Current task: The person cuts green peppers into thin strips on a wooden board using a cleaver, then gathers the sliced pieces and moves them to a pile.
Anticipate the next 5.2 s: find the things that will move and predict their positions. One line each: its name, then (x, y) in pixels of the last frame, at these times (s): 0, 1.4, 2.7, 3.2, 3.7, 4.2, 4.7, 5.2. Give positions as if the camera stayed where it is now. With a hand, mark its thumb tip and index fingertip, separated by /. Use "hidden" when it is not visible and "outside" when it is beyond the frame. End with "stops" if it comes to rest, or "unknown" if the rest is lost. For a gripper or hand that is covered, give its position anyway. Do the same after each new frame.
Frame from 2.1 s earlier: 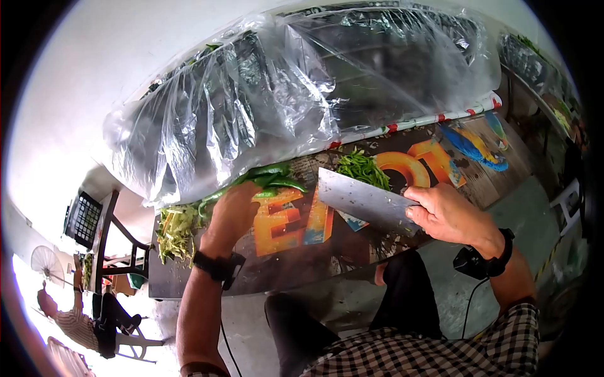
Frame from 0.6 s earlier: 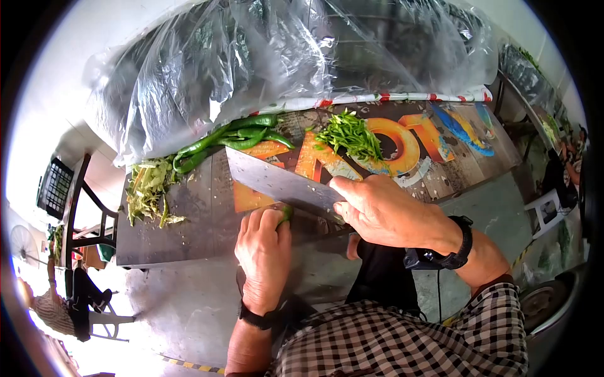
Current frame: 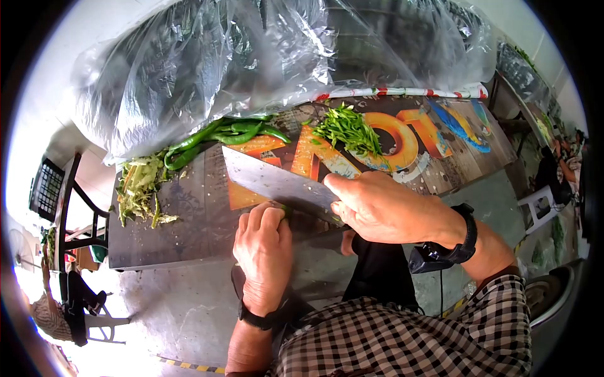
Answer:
cleaver with red handle: (285, 187) (338, 155) (339, 158) (338, 166) (326, 199) (318, 216) (316, 221) (314, 221)
green pepper: (278, 210) (240, 221) (217, 210) (246, 190) (263, 201) stops
left hand: (279, 223)/(278, 215) (264, 206)/(264, 202) (218, 214)/(217, 201) (243, 200)/(243, 182) (260, 206)/(261, 192) (256, 207)/(256, 200) stops
right hand: (337, 209)/(346, 201) (374, 185)/(360, 173) (373, 184)/(360, 176) (375, 195)/(355, 182) (356, 226)/(343, 224) (350, 244)/(340, 243) (342, 250)/(331, 248) (342, 249)/(337, 252)

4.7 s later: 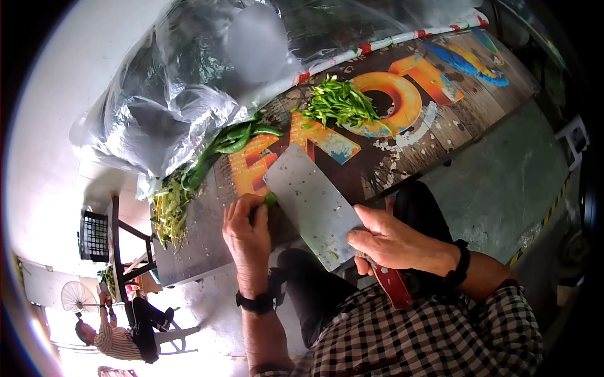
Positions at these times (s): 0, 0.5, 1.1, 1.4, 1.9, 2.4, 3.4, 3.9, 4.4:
cleaver with red handle: (318, 209) (315, 210) (307, 214) (305, 219) (298, 224) (294, 226) (273, 243) (263, 245) (264, 250)
green pepper: (268, 201) (267, 201) (266, 201) (266, 204) (256, 211) (258, 209) (251, 205) (244, 204) (241, 204)
left hand: (258, 208)/(258, 200) (258, 207)/(258, 201) (258, 208)/(258, 201) (253, 209)/(255, 201) (236, 237)/(235, 226) (239, 231)/(238, 221) (236, 232)/(234, 222) (231, 229)/(230, 221) (228, 228)/(226, 219)
right hand: (349, 236)/(341, 233) (348, 235)/(347, 237) (344, 236)/(352, 239) (338, 243)/(346, 245) (331, 245)/(329, 241) (325, 248)/(322, 243) (297, 266)/(309, 263) (286, 264)/(297, 260) (284, 263)/(294, 260)

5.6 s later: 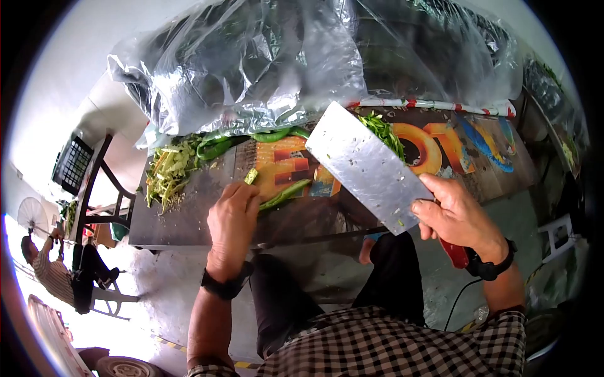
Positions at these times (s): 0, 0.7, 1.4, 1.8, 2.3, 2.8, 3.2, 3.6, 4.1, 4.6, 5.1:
cleaver with red handle: (372, 172) (354, 181) (338, 193) (343, 189) (341, 193) (342, 198) (342, 193) (341, 195) (347, 204) (349, 206) (352, 211)
green pepper: (249, 179) (238, 193) stops
green pepper half: (283, 195) (292, 210) (295, 209) (296, 209) (295, 208) (295, 211) (295, 209) (295, 209) (293, 213) stops
left hand: (256, 196)/(254, 193) (274, 208)/(272, 200) stops
right hand: (417, 206)/(406, 196) (404, 201)/(399, 199) (388, 208)/(379, 194) (393, 204)/(383, 185) (390, 207)/(384, 191) (394, 213)/(386, 202) (391, 209)/(385, 195) (392, 210)/(386, 197) (392, 215)/(382, 209) (392, 218)/(382, 213) (392, 221)/(381, 220)

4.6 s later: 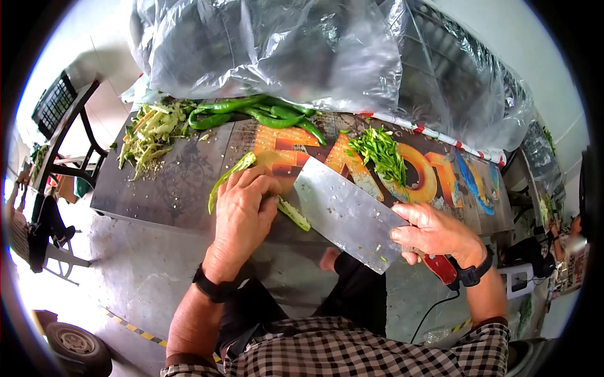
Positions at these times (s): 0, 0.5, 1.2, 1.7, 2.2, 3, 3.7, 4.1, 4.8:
cleaver with red handle: (351, 216) (352, 222) (345, 228) (343, 237) (340, 239) (335, 240) (333, 231) (352, 197) (344, 218)
green pepper: (227, 175) (227, 175) (227, 175) (227, 175) (227, 175) (227, 175) (236, 171) (247, 181) (272, 206)
green pepper half: (290, 212) (289, 212) (285, 216) (282, 217) (279, 215) (279, 199) (279, 199) (307, 143) (303, 149)
left hand: (270, 202)/(273, 190) (270, 202)/(272, 192) (269, 200)/(271, 190) (270, 201)/(272, 192) (267, 198)/(274, 192) (244, 225)/(252, 218) (227, 183)/(223, 174) (228, 189)/(232, 184) (264, 205)/(265, 196)
right hand: (394, 237)/(382, 230) (393, 240)/(378, 237) (388, 246)/(373, 241) (383, 253)/(369, 252) (379, 257)/(362, 252) (378, 256)/(364, 255) (374, 257)/(368, 259) (385, 221)/(381, 224) (385, 244)/(389, 248)

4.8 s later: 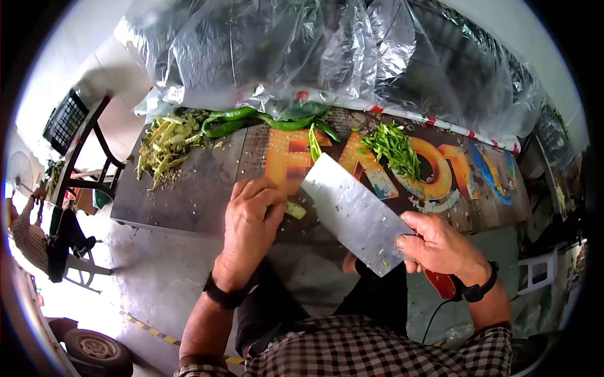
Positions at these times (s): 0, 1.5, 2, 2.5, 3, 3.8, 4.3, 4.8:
cleaver with red handle: (359, 216) (357, 218) (353, 220) (350, 222) (344, 226) (345, 231) (345, 236) (343, 237)
green pepper: (288, 207) (285, 206) (280, 207) (281, 210) (282, 213) (282, 216) (280, 214) (270, 197)
left hand: (280, 207)/(281, 198) (276, 211)/(278, 198) (276, 209)/(279, 194) (275, 209)/(277, 197) (276, 209)/(277, 201) (273, 209)/(276, 202) (271, 216)/(278, 207) (272, 237)/(275, 233)
right hand: (399, 240)/(404, 244) (404, 245)/(402, 243) (393, 240)/(390, 241) (391, 237)/(383, 237) (390, 239)/(378, 237) (387, 247)/(373, 241) (387, 252)/(374, 251) (385, 254)/(378, 255)

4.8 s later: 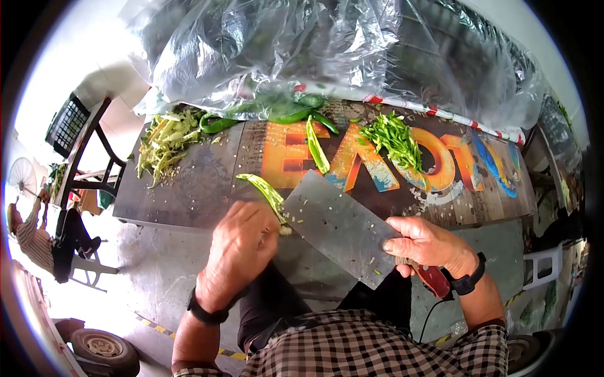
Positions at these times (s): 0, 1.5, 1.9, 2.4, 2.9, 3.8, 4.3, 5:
cleaver with red handle: (342, 230) (360, 220) (346, 227) (372, 225) (375, 226) (406, 181) stops
green pepper: (266, 190) (237, 180) (261, 188) (316, 209) (252, 176) (278, 176) (270, 179) (260, 183)
green pepper half: (316, 147) (316, 147) (316, 147) (316, 147) (316, 147) (316, 147) (295, 158) (263, 176)
left hand: (269, 231)/(271, 227) (214, 198)/(210, 191) (236, 198)/(236, 188) (295, 222)/(296, 218) (227, 184)/(225, 180) (280, 164)/(286, 149) (297, 127)/(299, 123) (254, 194)/(256, 179)
right hand: (385, 247)/(377, 248) (397, 250)/(392, 249) (386, 254)/(380, 256) (405, 253)/(393, 248) (409, 261)/(396, 254) (433, 219)/(421, 210) (434, 220)/(419, 210) (431, 216)/(421, 210)

